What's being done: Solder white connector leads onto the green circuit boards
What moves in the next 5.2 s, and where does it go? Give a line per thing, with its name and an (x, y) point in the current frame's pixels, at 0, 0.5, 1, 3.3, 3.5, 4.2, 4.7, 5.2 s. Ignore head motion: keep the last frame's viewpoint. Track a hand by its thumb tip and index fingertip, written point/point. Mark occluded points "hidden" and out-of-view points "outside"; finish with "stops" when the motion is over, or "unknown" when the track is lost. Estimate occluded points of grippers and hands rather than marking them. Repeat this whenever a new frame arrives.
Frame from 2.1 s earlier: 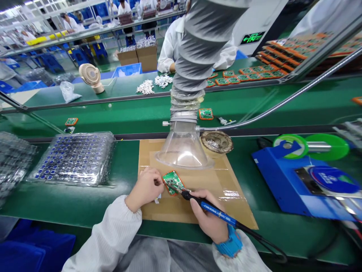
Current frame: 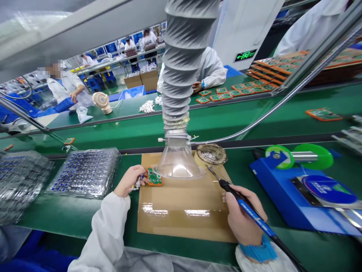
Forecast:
blue soldering iron: (244, 206) (243, 206) (237, 203) hidden (191, 203) (194, 215) stops
green circuit board with white connector: (154, 178) (91, 139) stops
green circuit board with white connector: hidden hidden hidden hidden (171, 199) (173, 194) (177, 193) (178, 192)

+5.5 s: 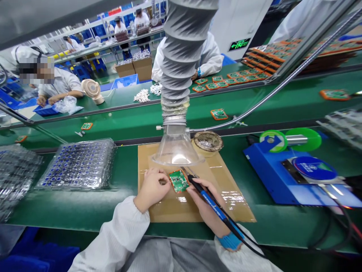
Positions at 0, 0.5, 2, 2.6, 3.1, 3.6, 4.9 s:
blue soldering iron: (207, 197) (213, 202) (211, 204) (212, 206) (252, 200) (246, 192) (230, 196)
green circuit board with white connector: (179, 181) (179, 182) (179, 183) (179, 183) (179, 182) (175, 181) (125, 122)
left hand: (168, 182)/(169, 187) (167, 182)/(168, 187) (167, 182)/(168, 186) (167, 182)/(168, 187) (167, 182)/(167, 187) (163, 183)/(164, 186) (157, 136)/(159, 136)
right hand: (189, 188)/(191, 180) (197, 194)/(196, 191) (194, 194)/(194, 194) (195, 195)/(195, 195) (230, 185)/(231, 185) (226, 178)/(230, 170) (215, 185)/(215, 178)

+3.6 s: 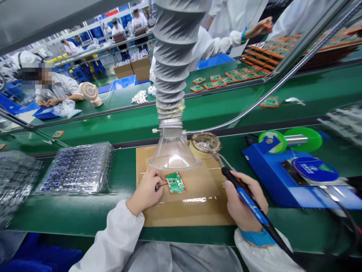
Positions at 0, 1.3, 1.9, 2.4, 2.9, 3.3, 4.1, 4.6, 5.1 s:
blue soldering iron: (244, 196) (228, 200) (208, 197) (196, 196) (186, 196) (188, 198) (191, 200) (196, 205) (197, 203)
green circuit board with white connector: (175, 183) (85, 133) stops
left hand: (161, 186)/(162, 189) (155, 138)/(157, 138) (155, 192)/(165, 193) (138, 206)/(143, 211) (56, 191)/(65, 189) (58, 188)/(61, 191) (124, 195)/(124, 197) (176, 202)/(173, 200) (175, 199)/(175, 204)
right hand: (224, 181)/(228, 173) (213, 188)/(213, 181) (193, 188)/(194, 179) unknown

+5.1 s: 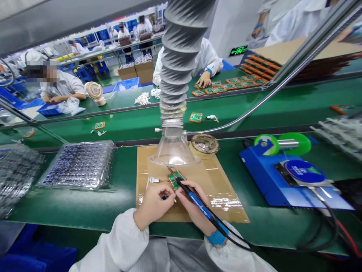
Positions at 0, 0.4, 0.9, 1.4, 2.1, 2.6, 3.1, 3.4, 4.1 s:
blue soldering iron: (195, 199) (219, 199) (212, 200) (212, 200) (211, 200) (211, 200) (212, 202) (216, 203) (239, 186)
left hand: (174, 195)/(174, 199) (167, 182)/(168, 188) (166, 183)/(167, 187) (165, 183)/(168, 187) (165, 183)/(167, 187) (165, 183)/(167, 187) (165, 183)/(167, 187) (165, 183)/(167, 187) (163, 186)/(162, 188)
right hand: (178, 191)/(181, 184) (202, 190)/(199, 186) (194, 192)/(193, 191) (195, 191)/(194, 192) (195, 190)/(194, 192) (195, 191)/(194, 192) (195, 193)/(195, 193) (198, 193)/(198, 193) (220, 173)/(225, 166)

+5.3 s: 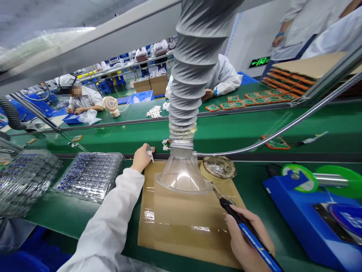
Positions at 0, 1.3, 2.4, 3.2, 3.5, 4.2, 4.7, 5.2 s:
blue soldering iron: (246, 230) (194, 225) (205, 229) (224, 232) (218, 232) (218, 233) (218, 233) (222, 235)
green circuit board with white connector: (150, 150) (138, 148) stops
green circuit board with white connector: (166, 142) (176, 199) (181, 198) (185, 201) stops
left hand: (147, 156)/(151, 151) (75, 181)/(77, 182) (182, 217)/(176, 218) (171, 201)/(172, 207) stops
right hand: (225, 214)/(229, 208) (181, 219)/(182, 205) (182, 213)/(187, 205) (205, 219)/(204, 218) (199, 218)/(199, 217) (199, 217)/(198, 218) (199, 218)/(199, 219) (204, 219)/(203, 220)

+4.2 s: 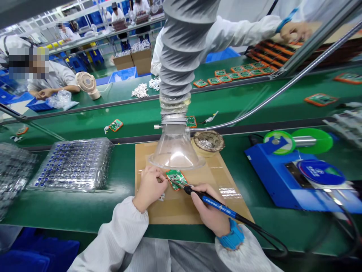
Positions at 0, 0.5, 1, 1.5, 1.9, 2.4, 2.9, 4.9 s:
blue soldering iron: (210, 201) (210, 201) (214, 202) (240, 179) (252, 206) (245, 199) (243, 199) hidden
green circuit board with white connector: (176, 179) (176, 179) (175, 179) (175, 176) (153, 165) (125, 120) stops
green circuit board with white connector: (191, 121) (191, 121) (191, 121) (191, 121) (191, 121) (173, 124) (153, 128) hidden
left hand: (163, 180)/(165, 185) (163, 180)/(165, 185) (163, 180)/(165, 185) (163, 182)/(163, 187) (143, 160)/(139, 162) unknown
right hand: (192, 191)/(192, 192) (193, 191)/(192, 192) (197, 192)/(197, 192) (228, 168)/(232, 164) (231, 190)/(235, 185) (226, 187)/(230, 184) (226, 188)/(228, 184) unknown

